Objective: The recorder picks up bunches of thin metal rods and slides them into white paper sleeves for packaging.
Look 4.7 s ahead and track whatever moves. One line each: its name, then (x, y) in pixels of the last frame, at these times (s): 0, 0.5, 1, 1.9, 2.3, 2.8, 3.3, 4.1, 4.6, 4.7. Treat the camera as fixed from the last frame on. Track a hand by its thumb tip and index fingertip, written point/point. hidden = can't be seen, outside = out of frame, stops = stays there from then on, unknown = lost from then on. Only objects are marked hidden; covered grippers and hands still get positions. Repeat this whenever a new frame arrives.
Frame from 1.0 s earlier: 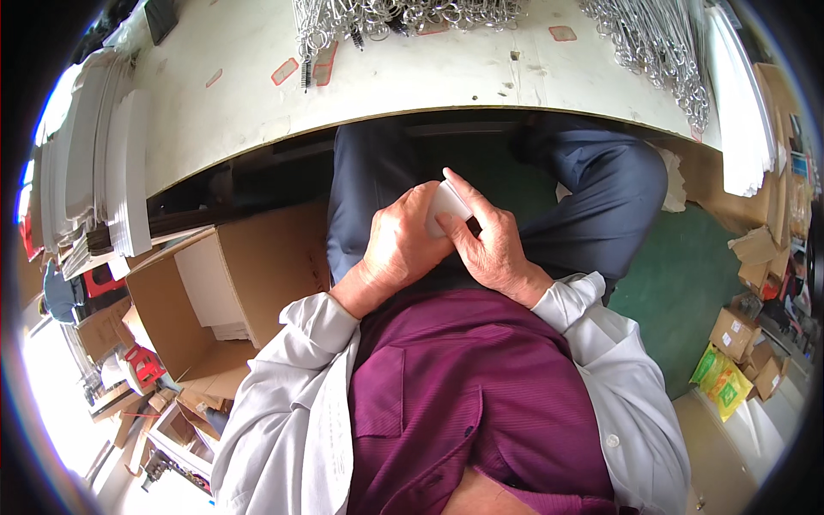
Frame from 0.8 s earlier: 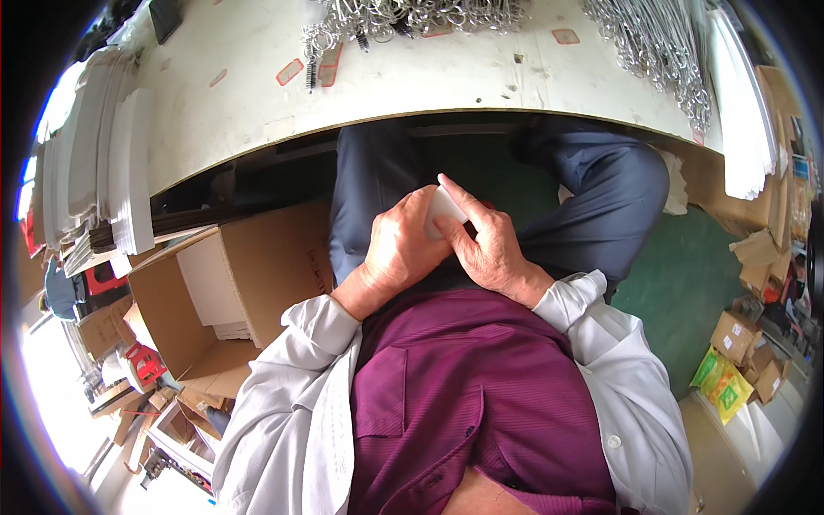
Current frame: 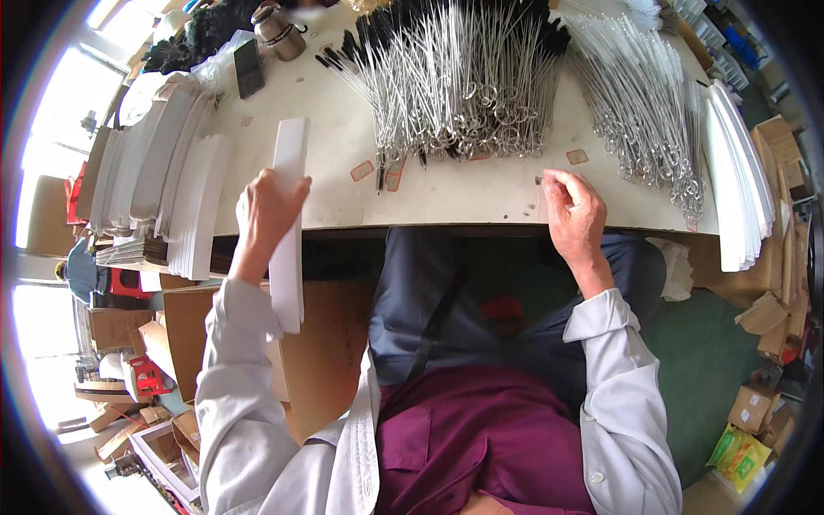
long white paper sleeve: (287, 221) (303, 169) stops
bunch of black-bristled wire brushes: hidden hidden hidden (442, 62) outside outside (620, 152) (671, 181) (672, 168) (674, 140)
bunch of white-bristled wire brushes: hidden hidden hidden hidden hidden hidden hidden (618, 115) (638, 95) (640, 90)
left hand: (309, 178)/(277, 184) (440, 138)/(427, 121) (452, 145)/(443, 123) (417, 88)/(414, 87) (328, 8)/(335, 8) (291, 51)/(318, 72) (550, 253)/(550, 254) (624, 160)/(614, 152) (639, 143)/(637, 141) (645, 137)/(644, 135)
right hand: (549, 183)/(551, 176) (548, 188)/(548, 182) (545, 190)/(546, 183) (494, 138)/(497, 113) (432, 115)/(447, 70) (476, 88)/(438, 100) (616, 145)/(580, 133) (662, 183)/(640, 177) (668, 163)/(645, 157) (668, 139)/(644, 136)

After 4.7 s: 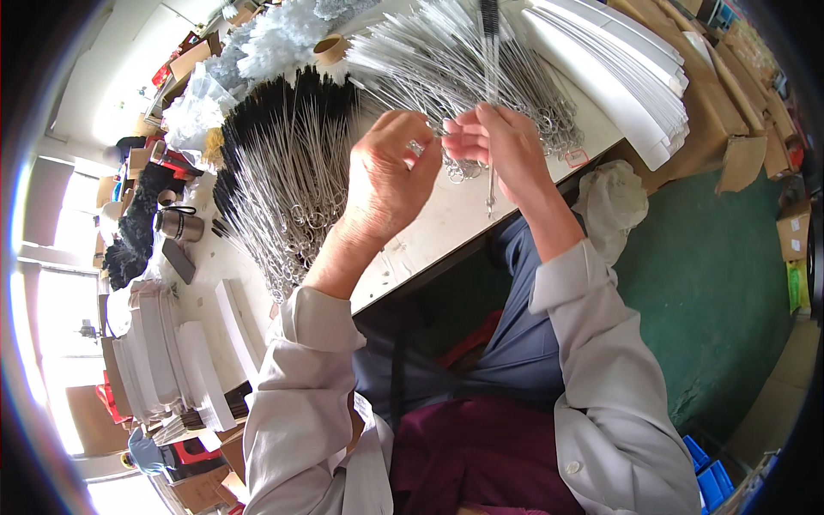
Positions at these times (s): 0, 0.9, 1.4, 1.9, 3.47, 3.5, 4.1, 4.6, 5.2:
long white paper sleeve: (238, 335) (238, 335) (238, 335) (238, 335) (229, 345) (231, 342) (228, 345) (231, 349) (233, 352)
bunch of black-bristled wire brushes: (492, 97) (447, 113) (345, 245) (350, 269) (354, 343) (354, 344) (358, 371) (362, 377) (365, 361)
bunch of white-bristled wire brushes: (393, 103) (307, 233) (340, 286) (339, 287) (354, 349) (354, 350) (360, 378) (362, 384) (365, 368)
left hand: (434, 139)/(430, 139) (148, 169)/(179, 158) (259, 229)/(262, 238) (256, 236)/(258, 243) (222, 336)/(244, 317) (226, 333)/(247, 313) (233, 329)/(236, 303) (228, 332)/(234, 311) (234, 332)/(246, 310)
right hand: (482, 104)/(461, 121) (433, 120)/(418, 131) (362, 269)/(354, 288) (375, 296)/(369, 311) (379, 351)/(397, 370) (378, 355)/(398, 374) (379, 377)/(409, 399) (380, 382)/(411, 401) (383, 361)/(407, 387)

